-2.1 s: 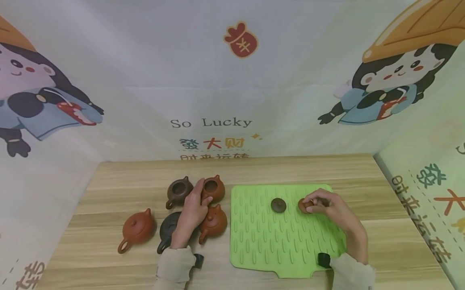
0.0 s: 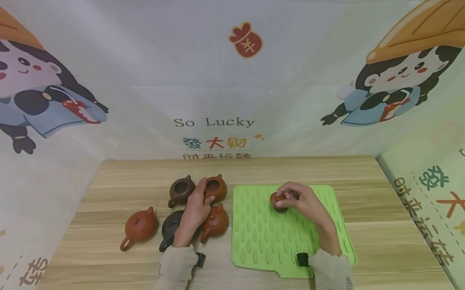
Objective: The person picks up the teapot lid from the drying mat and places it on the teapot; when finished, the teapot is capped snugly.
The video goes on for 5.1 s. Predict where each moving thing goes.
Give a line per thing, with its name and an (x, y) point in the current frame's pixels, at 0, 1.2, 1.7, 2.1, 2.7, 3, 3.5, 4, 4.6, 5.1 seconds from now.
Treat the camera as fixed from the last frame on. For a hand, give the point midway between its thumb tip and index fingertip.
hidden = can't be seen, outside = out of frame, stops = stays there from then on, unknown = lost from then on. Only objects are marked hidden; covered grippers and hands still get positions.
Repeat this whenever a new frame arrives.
reddish-brown clay teapot lid: (278, 200) (261, 200) (253, 201) (245, 200) (232, 193) (224, 187) (213, 185) stops
right hand: (268, 196) (252, 196) (244, 197) (236, 197) (222, 191) (215, 184) (204, 181) (205, 182) (207, 182) (259, 193)

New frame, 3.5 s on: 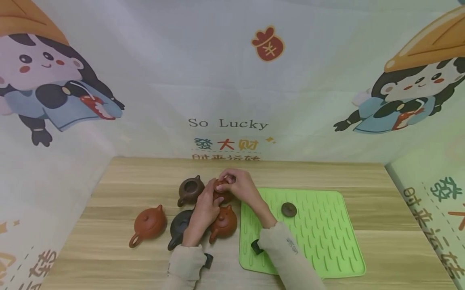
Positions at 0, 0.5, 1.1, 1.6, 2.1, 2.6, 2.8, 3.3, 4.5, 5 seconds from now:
dark brown clay teapot lid: (288, 209) (288, 209) (288, 209) (288, 209) (290, 209) (290, 209) (290, 209) (290, 210) (283, 205) (276, 200)
left hand: (217, 186) (216, 185) (215, 185) (216, 183) (215, 184) (190, 174) (184, 178) (188, 184) stops
right hand: (213, 182) (214, 182) (215, 183) (267, 195) (279, 203) (280, 202) (280, 202) (280, 203) (274, 199) (266, 195)

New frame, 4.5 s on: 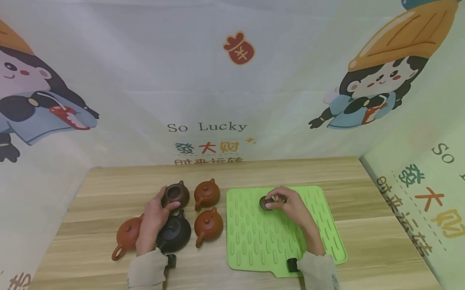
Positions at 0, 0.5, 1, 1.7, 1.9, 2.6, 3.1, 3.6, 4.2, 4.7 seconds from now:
dark brown clay teapot lid: (267, 203) (259, 199) (245, 198) (231, 198) (227, 197) (206, 196) (194, 192) (188, 190) (182, 191) (174, 193)
right hand: (258, 198) (250, 195) (237, 194) (223, 194) (219, 194) (201, 193) (189, 190) (183, 187) (177, 186) (170, 188)

